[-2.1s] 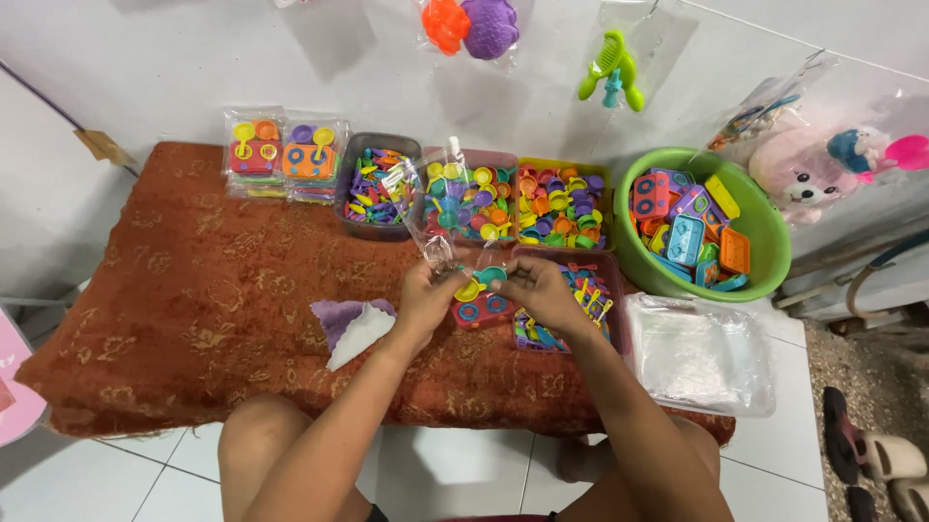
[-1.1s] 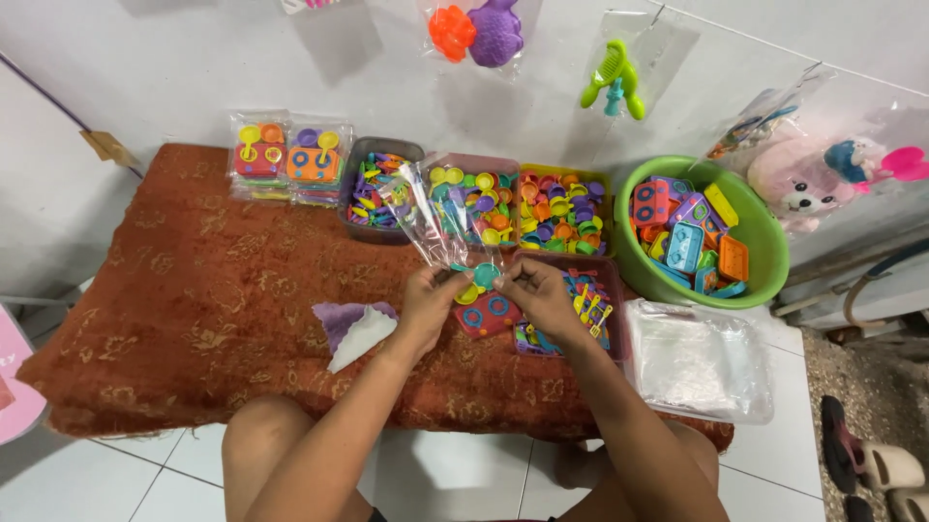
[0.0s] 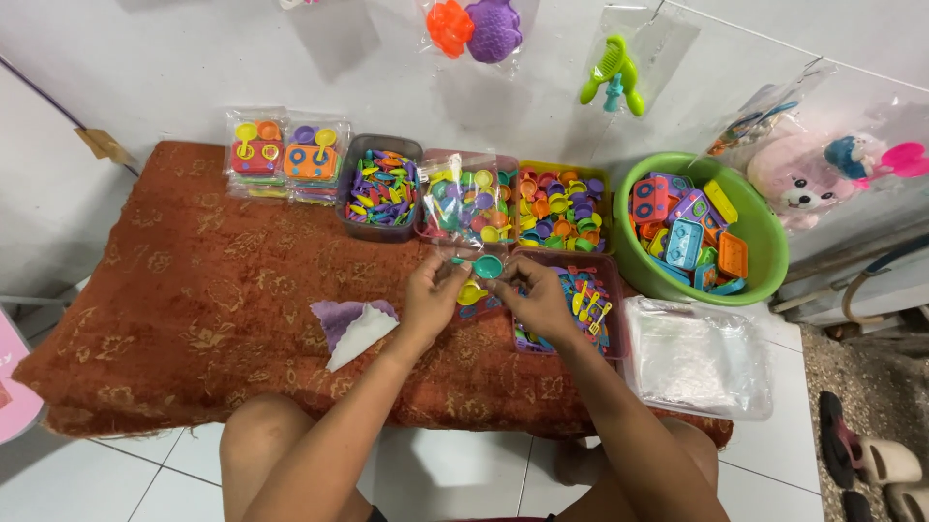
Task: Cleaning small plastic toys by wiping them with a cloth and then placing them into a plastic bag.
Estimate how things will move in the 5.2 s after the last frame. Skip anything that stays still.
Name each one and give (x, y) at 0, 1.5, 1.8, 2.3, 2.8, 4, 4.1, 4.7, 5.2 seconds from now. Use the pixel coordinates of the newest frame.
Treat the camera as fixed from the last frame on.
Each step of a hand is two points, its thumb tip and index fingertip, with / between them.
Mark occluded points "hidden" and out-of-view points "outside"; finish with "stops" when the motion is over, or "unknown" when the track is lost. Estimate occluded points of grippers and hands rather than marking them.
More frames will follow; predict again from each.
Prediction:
left hand: (468, 263)/(466, 254) (478, 274)/(476, 267) (473, 271)/(469, 259) (488, 284)/(482, 266) (479, 278)/(476, 272) (474, 278)/(476, 273) (481, 281)/(482, 271) (482, 291)/(484, 271) (482, 291)/(484, 268)
right hand: (491, 286)/(501, 285) (501, 265)/(509, 253) (501, 272)/(510, 255) (511, 259)/(514, 256) (513, 258)/(511, 246) (498, 269)/(507, 257) (502, 267)/(508, 254) (522, 257)/(516, 241) (533, 261)/(523, 248)

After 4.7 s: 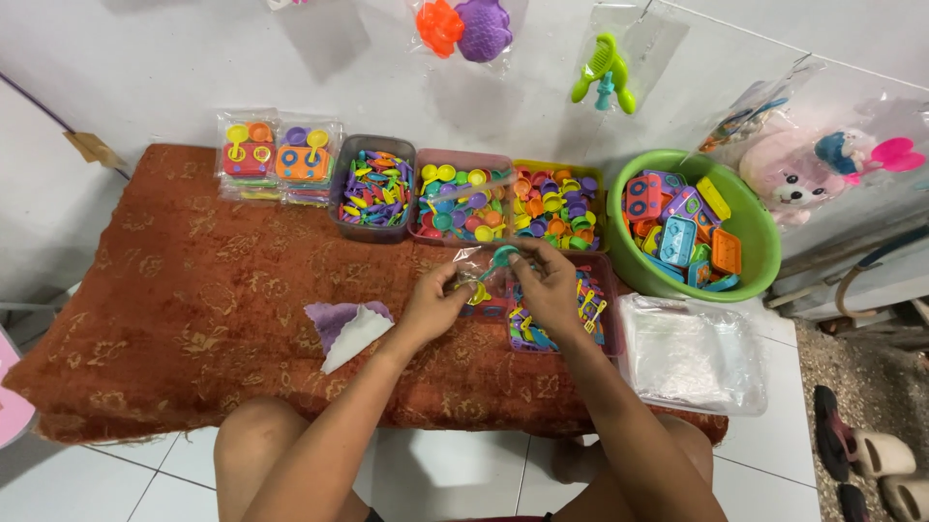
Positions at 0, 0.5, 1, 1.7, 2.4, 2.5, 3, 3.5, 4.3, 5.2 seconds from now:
left hand: (476, 291)/(479, 271) (477, 290)/(478, 267) (478, 292)/(484, 268) (474, 286)/(481, 272) (477, 286)/(483, 268) (476, 285)/(483, 267) (486, 301)/(481, 262) (483, 295)/(478, 263) (472, 267)/(477, 255) (464, 259)/(471, 254)

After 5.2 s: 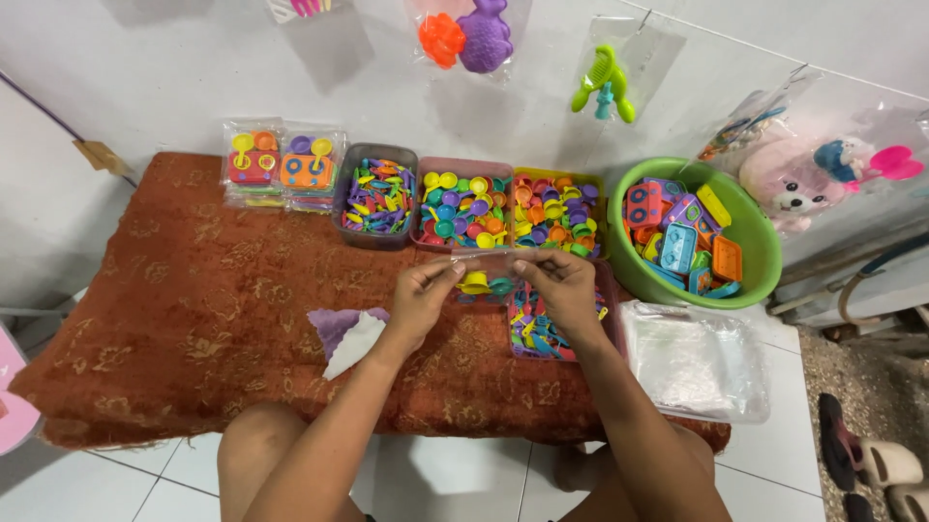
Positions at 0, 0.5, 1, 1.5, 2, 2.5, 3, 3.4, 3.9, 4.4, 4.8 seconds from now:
clear packet with red toy stove and yellow and teal pans: (485, 284) (484, 280) (480, 282) (473, 280) (479, 278) (484, 286) (492, 293) (501, 295) (477, 277) (462, 271) (272, 186)
left hand: (465, 266)/(471, 261) (455, 267)/(457, 261) (449, 264)/(442, 248) (464, 273)/(460, 254) (460, 273)/(460, 264) (463, 275)/(462, 264) (471, 276)/(467, 250) (491, 311)/(486, 282) (474, 279)/(463, 256) (461, 276)/(450, 255) (282, 201)/(272, 189)
right hand: (516, 265)/(518, 252) (520, 264)/(533, 235) (513, 264)/(512, 249) (512, 271)/(513, 253) (513, 271)/(509, 259) (517, 272)/(515, 259) (512, 280)/(514, 263) (529, 266)/(533, 249) (486, 294)/(496, 254) (487, 287)/(497, 247) (513, 277)/(516, 244)

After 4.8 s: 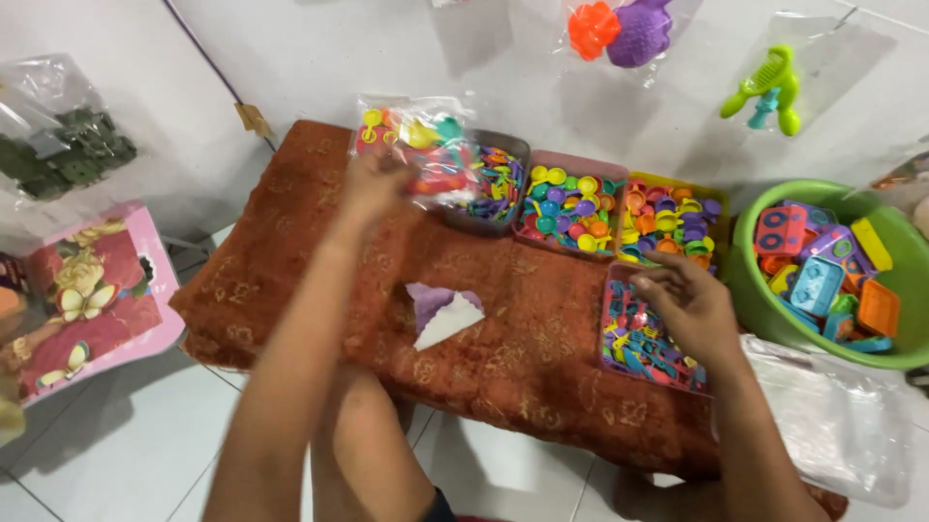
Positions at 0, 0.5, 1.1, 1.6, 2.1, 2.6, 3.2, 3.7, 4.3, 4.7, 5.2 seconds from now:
clear packet with red toy stove and yellow and teal pans: (434, 157) (373, 133) (412, 210) (424, 216) stops
empty clear plastic bag: hidden hidden hidden hidden hidden (842, 441) (772, 385) (678, 361) (683, 391) (767, 387) (884, 405)
left hand: (420, 173)/(413, 161) (360, 140)/(354, 128) (396, 216)/(399, 205) (418, 226)/(400, 205) (459, 315)/(453, 307) (493, 316)/(482, 284) (573, 312)/(568, 279) (633, 314)/(639, 314) (675, 338)/(686, 329) (715, 320)/(722, 321) (852, 359)/(842, 344)
right hand: (639, 286)/(648, 253) (642, 295)/(640, 263) (627, 302)/(626, 267) (682, 305)/(690, 270) (829, 359)/(826, 359) (768, 385)/(774, 377) (747, 347)/(750, 343) (643, 344)/(638, 328) (698, 375)/(706, 357) (820, 369)/(826, 361) outside

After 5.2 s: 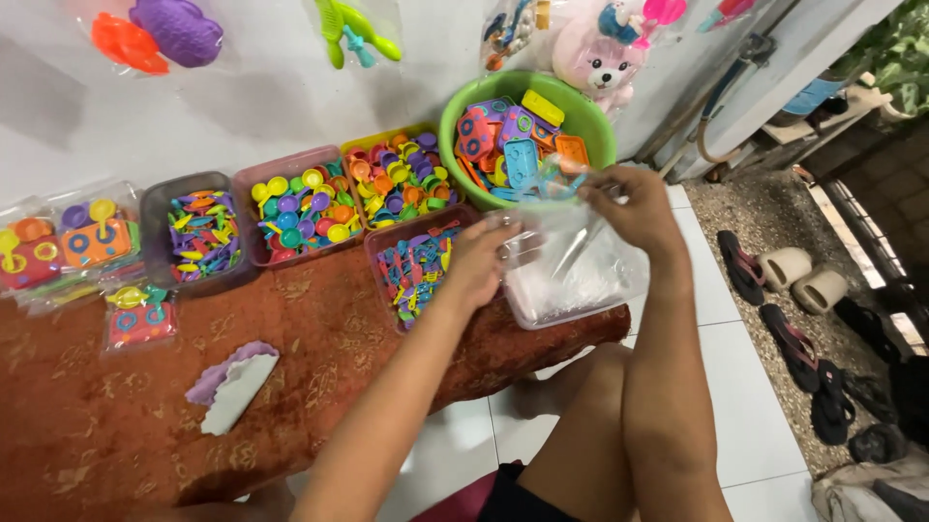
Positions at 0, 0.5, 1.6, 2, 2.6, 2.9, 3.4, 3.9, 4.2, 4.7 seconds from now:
purple and white cloth: (234, 384) (234, 384) (340, 301) (369, 296) (319, 310) (303, 323) (326, 306) (341, 318) (331, 315) (313, 317)
empty clear plastic bag: (559, 244) (548, 279) (537, 285) stops
blue toy stove: (521, 164) (521, 164) (521, 164) (521, 164) (521, 164) (515, 150) (441, 157) (289, 340) (300, 329) (312, 313)
left hand: (525, 221)/(519, 212) (473, 260)/(469, 243) (319, 352)/(311, 354) (283, 323)/(289, 307) (286, 307)/(309, 309) (240, 302)/(273, 299) (263, 300)/(286, 291) (262, 305)/(301, 292) (256, 300)/(294, 285) (236, 304)/(276, 280)
right hand: (583, 201)/(583, 191) (562, 245)/(561, 236) (328, 290)/(348, 287) (368, 265)/(364, 277) (505, 144)/(516, 142) (505, 166)/(525, 163) (430, 170)/(456, 152) (316, 346)/(276, 321) (327, 332)/(287, 318) (312, 335)/(278, 316)

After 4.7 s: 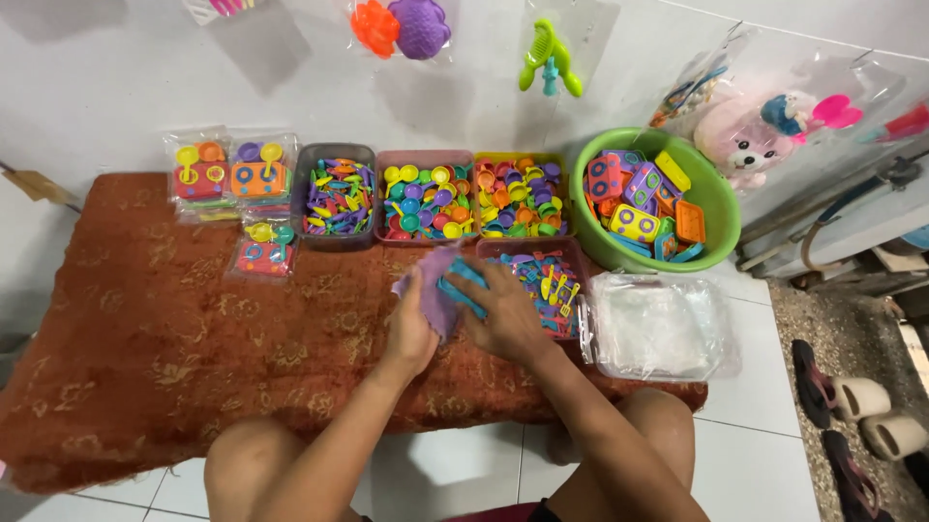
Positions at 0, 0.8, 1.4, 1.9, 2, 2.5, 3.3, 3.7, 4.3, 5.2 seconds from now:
purple and white cloth: (434, 293) (434, 296) (440, 302) (440, 303) (438, 302) (439, 309) (440, 327) (434, 319) (434, 316) (443, 322)
blue toy stove: (463, 287) (455, 291) (460, 301) (476, 286) (471, 286) (458, 299) (469, 289) (468, 293) (454, 307) (462, 298)
left hand: (416, 259)/(442, 249) (420, 263)/(443, 271) (438, 273)/(442, 270) (433, 265)/(470, 269) (428, 269)/(465, 274) (426, 271)/(456, 275) (437, 274)/(461, 288) (430, 270)/(456, 276) (417, 267)/(428, 276) (418, 268)/(456, 277)
right hand: (457, 307)/(440, 280) (432, 307)/(437, 263) (439, 334)/(459, 276) (449, 315)/(472, 269) (447, 319)/(468, 269) (431, 323)/(455, 269) (455, 325)/(463, 256) (456, 334)/(460, 260) (442, 339)/(452, 262) (453, 340)/(455, 257)

